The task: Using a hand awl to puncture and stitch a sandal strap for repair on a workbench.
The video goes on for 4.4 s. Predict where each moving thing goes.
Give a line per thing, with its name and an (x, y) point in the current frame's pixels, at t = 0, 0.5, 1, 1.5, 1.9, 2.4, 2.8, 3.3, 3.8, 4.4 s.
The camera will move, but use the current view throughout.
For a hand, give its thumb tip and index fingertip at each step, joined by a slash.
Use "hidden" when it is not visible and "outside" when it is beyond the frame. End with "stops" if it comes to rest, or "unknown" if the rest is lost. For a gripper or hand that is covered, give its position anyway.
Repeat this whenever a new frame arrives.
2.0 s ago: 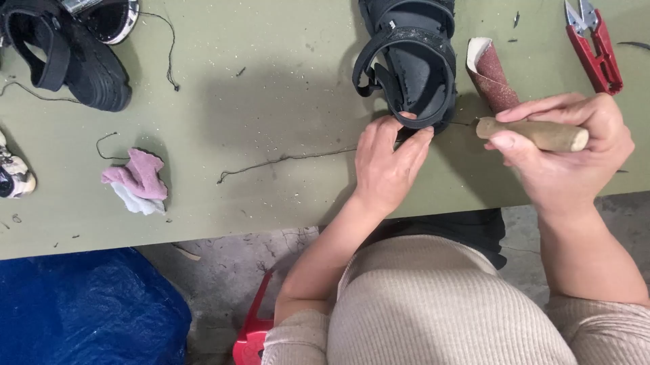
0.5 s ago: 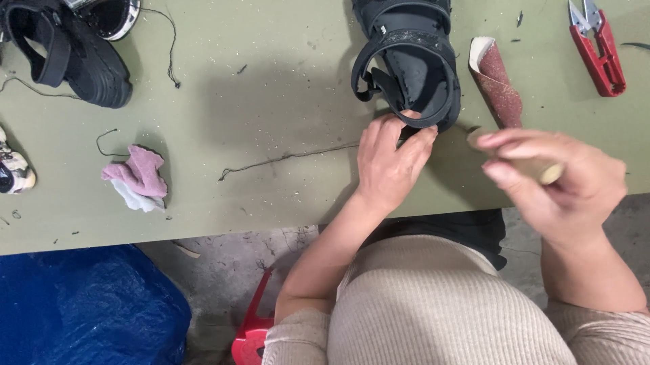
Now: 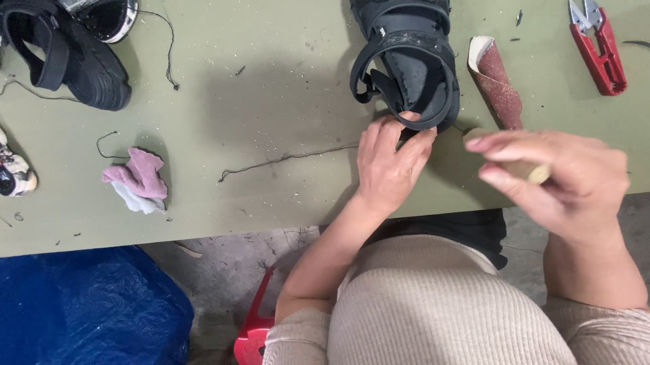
wooden-handled awl: (508, 158) (500, 151) (482, 92) (498, 84) (610, 67) (596, 129) (564, 143) (565, 145) (544, 153) (539, 153)
right hand: (479, 174)/(489, 155) (467, 170)/(477, 153) (454, 114)/(476, 88) (477, 104)/(479, 98) outside/(628, 40) (613, 134)/(603, 116) (559, 153)/(570, 140) (551, 159)/(576, 146) (524, 159)/(545, 152) (518, 162)/(537, 156)

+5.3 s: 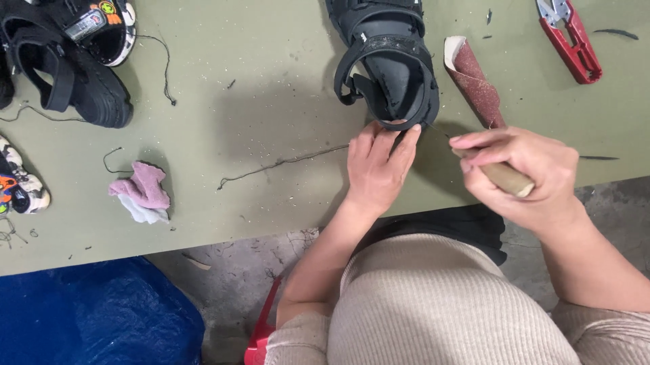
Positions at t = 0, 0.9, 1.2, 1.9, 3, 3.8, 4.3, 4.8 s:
wooden-handled awl: (491, 168) (475, 133) (485, 117) (464, 129) (482, 134) (512, 124) (532, 112) (551, 103)
left hand: (406, 129)/(416, 128) (405, 133)/(414, 127) (404, 129)/(415, 125) (408, 128)/(412, 127) (403, 131)/(411, 129) (400, 135)/(397, 125) (411, 129)/(410, 109) (426, 117)/(427, 106)
right hand: (461, 161)/(470, 167) (423, 128)/(441, 124) (441, 114)/(461, 110) (438, 124)/(454, 158) (526, 120)/(501, 153) (643, 100)/(591, 122) outside/(603, 117) outside/(627, 111)

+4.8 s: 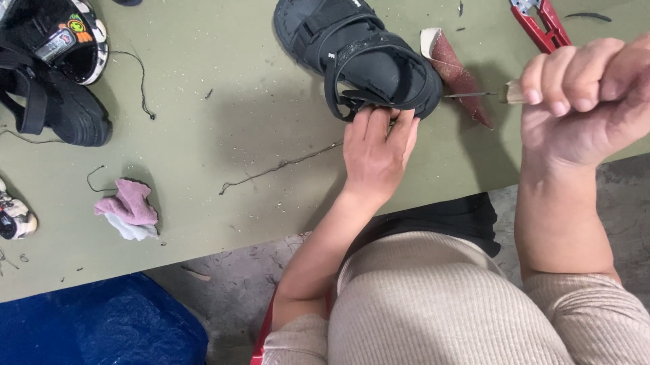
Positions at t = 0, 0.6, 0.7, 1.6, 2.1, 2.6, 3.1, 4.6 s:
wooden-handled awl: (530, 92) (514, 92) (509, 93) (493, 92) (500, 130) (482, 135) (505, 108) (513, 74)
left hand: (409, 114)/(408, 103) (417, 118)/(416, 110) (416, 118)/(416, 109) (411, 113)/(415, 107) (414, 116)/(404, 144) (417, 117)/(404, 143) (413, 114)/(416, 113) (415, 113)/(415, 124)
right hand: outside/(605, 94) (637, 50)/(581, 88) (626, 47)/(574, 88) (582, 50)/(552, 95) (471, 117)/(500, 144) (454, 126)/(455, 158) (554, 82)/(520, 130) (614, 9)/(569, 36)

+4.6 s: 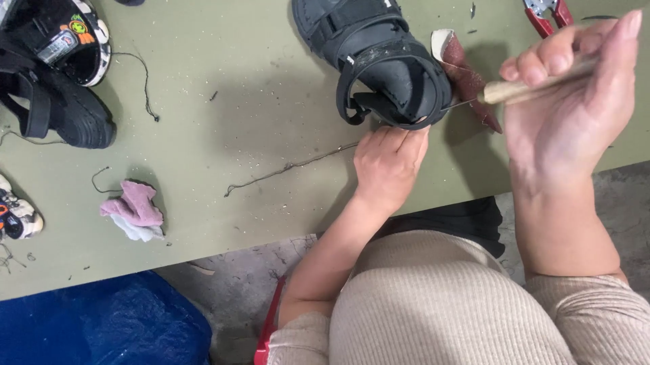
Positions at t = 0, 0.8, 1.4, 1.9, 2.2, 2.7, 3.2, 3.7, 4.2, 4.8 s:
wooden-handled awl: (526, 86) (516, 98) (511, 147) (611, 132) (569, 125) (569, 133) (560, 133) (538, 141) (549, 142) (568, 131)
black strapped sandal: (376, 56) (379, 55) (376, 61) (375, 63) (378, 60) (383, 58) (363, 84) (352, 100) (357, 70) (361, 88)
left hand: (423, 119)/(422, 131) (423, 120)/(421, 134) (421, 122)/(427, 125) (418, 124)/(421, 124) (418, 137)/(409, 134) (366, 114)/(407, 75) (356, 131)/(383, 91) (347, 106)/(378, 113) (380, 82)/(372, 81) (385, 113)/(373, 93)
right hand: (636, 24)/(587, 48) (642, 20)/(591, 95) (618, 191)/(597, 180) outside outside outside/(647, 117) outside/(645, 124) outside/(624, 131) outside/(633, 132) outside

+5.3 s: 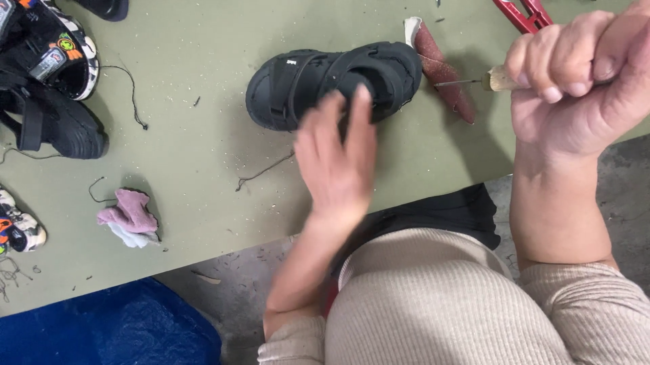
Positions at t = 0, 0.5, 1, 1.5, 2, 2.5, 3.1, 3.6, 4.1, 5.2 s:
wooden-handled awl: (516, 77) (506, 56) (455, 76) (430, 103) (428, 106) (411, 96) (420, 84) (420, 82) (408, 94) (401, 151)
black strapped sandal: (334, 85) (334, 87) (310, 64) (304, 63) (305, 66) (303, 64) (304, 63) (305, 61) (304, 61) (304, 55)
left hand: (362, 119)/(360, 94) (403, 114)/(396, 105) (375, 108)/(352, 109) (391, 123)/(364, 123) (375, 121)/(369, 128) (360, 124)/(357, 128) (329, 126)/(323, 119) (362, 112)/(358, 97) (351, 109)/(356, 98) (355, 116)/(354, 105)
right hand: outside/(604, 68) (635, 9)/(585, 62) (534, 24)/(507, 68) (504, 56)/(484, 93) (508, 58)/(490, 95) (469, 58)/(461, 90) (497, 31)/(479, 71) (503, 35)/(484, 70) (480, 52)/(470, 95) (376, 162)/(415, 185)

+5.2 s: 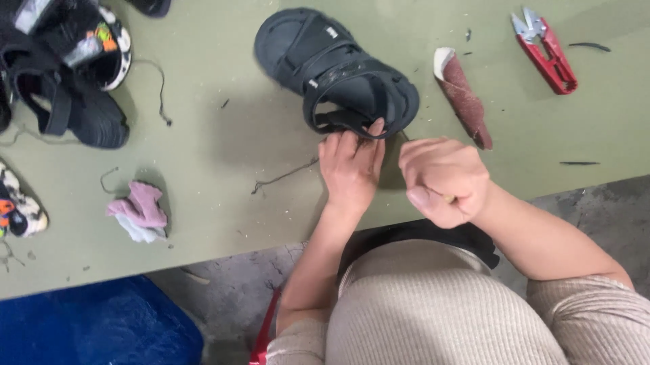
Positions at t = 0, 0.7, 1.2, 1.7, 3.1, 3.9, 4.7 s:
wooden-handled awl: (431, 176) (410, 169) (467, 107) (455, 151) (465, 115) (480, 104) (480, 126)
left hand: (378, 135)/(380, 126) (380, 130)/(375, 141) (381, 129)/(378, 138) (378, 130)/(374, 139) (387, 134)/(383, 126) (384, 128)/(386, 137) (388, 127)/(387, 133)
right hand: (408, 185)/(439, 208) (386, 162)/(406, 186) (486, 69)/(484, 88) (477, 161)/(460, 166) (429, 119)/(440, 112) (459, 106)/(474, 90) (448, 121)/(496, 113)

